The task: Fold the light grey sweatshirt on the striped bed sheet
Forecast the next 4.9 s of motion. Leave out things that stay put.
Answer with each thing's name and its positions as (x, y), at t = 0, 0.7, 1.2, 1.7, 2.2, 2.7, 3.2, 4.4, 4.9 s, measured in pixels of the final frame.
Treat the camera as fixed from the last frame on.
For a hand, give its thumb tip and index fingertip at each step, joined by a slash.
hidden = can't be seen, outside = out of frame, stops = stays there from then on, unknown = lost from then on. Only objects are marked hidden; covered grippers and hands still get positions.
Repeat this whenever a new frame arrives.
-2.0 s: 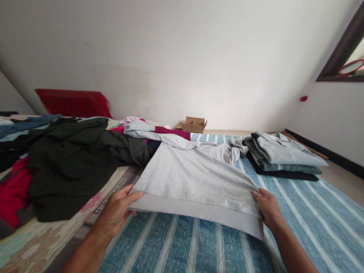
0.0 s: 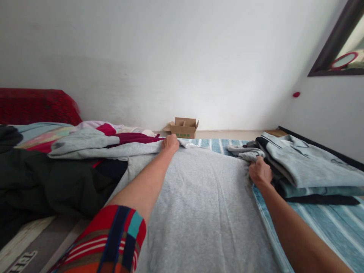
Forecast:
light grey sweatshirt: hidden (192, 205) (193, 199) (193, 201) (198, 201) (205, 203) (197, 200) (193, 204) (190, 209)

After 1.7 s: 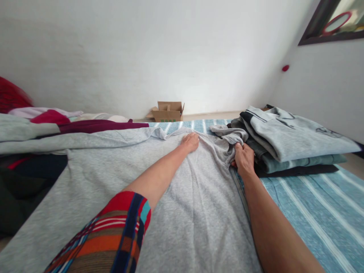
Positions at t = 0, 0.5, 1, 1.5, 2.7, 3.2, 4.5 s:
light grey sweatshirt: (171, 191) (175, 191) (183, 193) (173, 190) (170, 194) (167, 201) (157, 226)
left hand: (198, 139)/(198, 140) (204, 138)/(205, 137) (211, 136)/(213, 133) (201, 137)/(203, 134) (183, 142)/(180, 140) (166, 147)/(166, 146) (146, 202)/(149, 184)
right hand: (237, 143)/(233, 147) (239, 139)/(236, 149) (239, 138)/(235, 146) (239, 139)/(233, 144) (231, 146)/(231, 145) (231, 148)/(232, 146) outside

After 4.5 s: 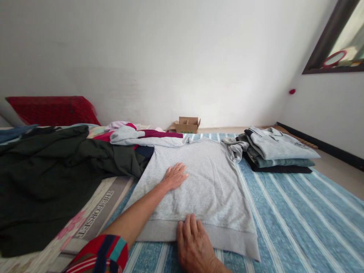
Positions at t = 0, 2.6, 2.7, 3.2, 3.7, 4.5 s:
left hand: (186, 175)/(185, 167) (194, 177)/(191, 169) (193, 180)/(190, 171) (186, 190)/(185, 179) (185, 201)/(183, 186) (180, 203)/(181, 187)
right hand: (180, 239)/(179, 223) (175, 237)/(175, 229) (176, 236)/(175, 230) (172, 236)/(171, 232) (173, 238)/(173, 232) (169, 251)/(175, 230)

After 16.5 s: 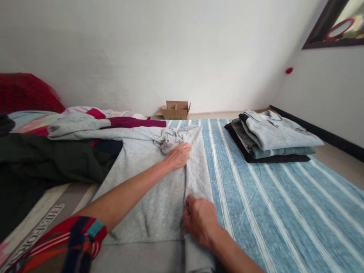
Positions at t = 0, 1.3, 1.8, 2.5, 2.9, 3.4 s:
light grey sweatshirt: (162, 184) (150, 190) (149, 190) (150, 185) (149, 190) (151, 186)
left hand: (187, 154)/(191, 153) (187, 169)/(186, 159) (186, 158)/(183, 150) (186, 158)/(186, 146) (191, 173)/(193, 166) (198, 179)/(196, 169)
right hand: (189, 212)/(188, 209) (179, 213)/(179, 215) (175, 216)/(174, 217) (176, 214)/(174, 217) (192, 225)/(188, 218) (178, 239)/(181, 213)

